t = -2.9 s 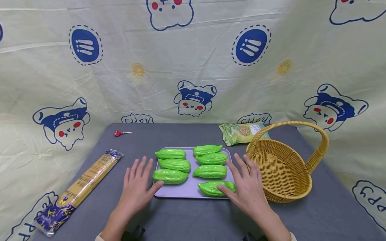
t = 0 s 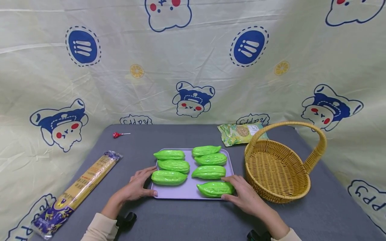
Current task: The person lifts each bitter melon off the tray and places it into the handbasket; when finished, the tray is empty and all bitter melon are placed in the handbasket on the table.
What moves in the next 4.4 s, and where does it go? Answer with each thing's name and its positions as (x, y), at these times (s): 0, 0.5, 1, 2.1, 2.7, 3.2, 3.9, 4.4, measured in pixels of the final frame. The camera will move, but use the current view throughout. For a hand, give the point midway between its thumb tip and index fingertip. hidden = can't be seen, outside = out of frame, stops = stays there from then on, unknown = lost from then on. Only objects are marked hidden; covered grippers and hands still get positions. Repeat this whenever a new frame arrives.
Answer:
green bitter melon: (215, 189) (215, 189) (215, 189) (245, 172) (265, 165) (276, 158) (275, 149) (273, 148)
right hand: (227, 186) (226, 187) (227, 186) (255, 172) (274, 166) (285, 159) (284, 150) (282, 148)

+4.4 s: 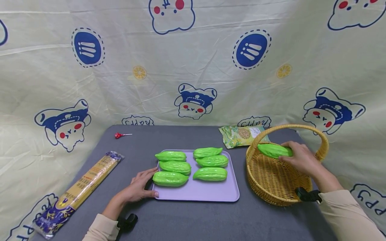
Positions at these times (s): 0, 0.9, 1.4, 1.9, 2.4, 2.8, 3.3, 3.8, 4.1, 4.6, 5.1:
green bitter melon: (275, 151) (271, 151) (269, 154) (268, 156) (269, 156) stops
right hand: (284, 151) (281, 152) (279, 155) (279, 157) (278, 156) (280, 155) (279, 154) (278, 148) (276, 149) (269, 159) (251, 172)

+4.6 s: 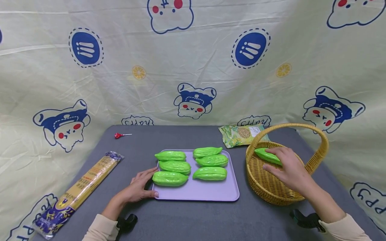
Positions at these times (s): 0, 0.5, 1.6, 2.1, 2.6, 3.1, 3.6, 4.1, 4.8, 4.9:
green bitter melon: (210, 173) (210, 173) (210, 173) (210, 173) (210, 174) (215, 169) (236, 166) (261, 164) (275, 158) (274, 158)
right hand: (268, 158) (251, 171) (223, 172) (220, 172) (221, 172) (227, 168) (249, 166) (274, 166) (287, 158) (286, 157)

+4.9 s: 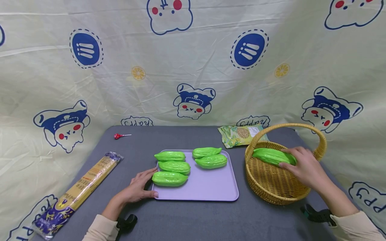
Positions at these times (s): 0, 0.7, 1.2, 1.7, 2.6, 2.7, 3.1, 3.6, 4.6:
green bitter melon: (273, 157) (271, 155) (269, 156) (268, 158) (266, 164) (266, 164) (266, 164) (270, 166) (272, 168)
right hand: (285, 157) (280, 154) (277, 156) (276, 159) (274, 164) (274, 164) (274, 164) (280, 166) (277, 166)

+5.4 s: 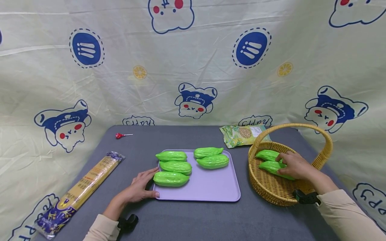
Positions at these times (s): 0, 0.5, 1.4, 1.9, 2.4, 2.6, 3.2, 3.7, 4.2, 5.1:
right hand: (280, 167) (277, 162) (249, 165) (230, 165) (223, 160) (223, 160) (221, 161) stops

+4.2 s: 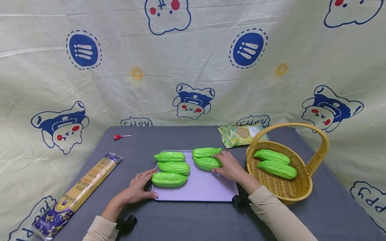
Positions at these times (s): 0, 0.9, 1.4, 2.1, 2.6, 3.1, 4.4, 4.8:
green bitter melon: (209, 163) (208, 164) (210, 160) (225, 158) (246, 161) (267, 164) (272, 171) (272, 174)
right hand: (218, 162) (218, 163) (221, 160) (234, 158) (255, 161) (276, 163) (282, 172) (282, 174)

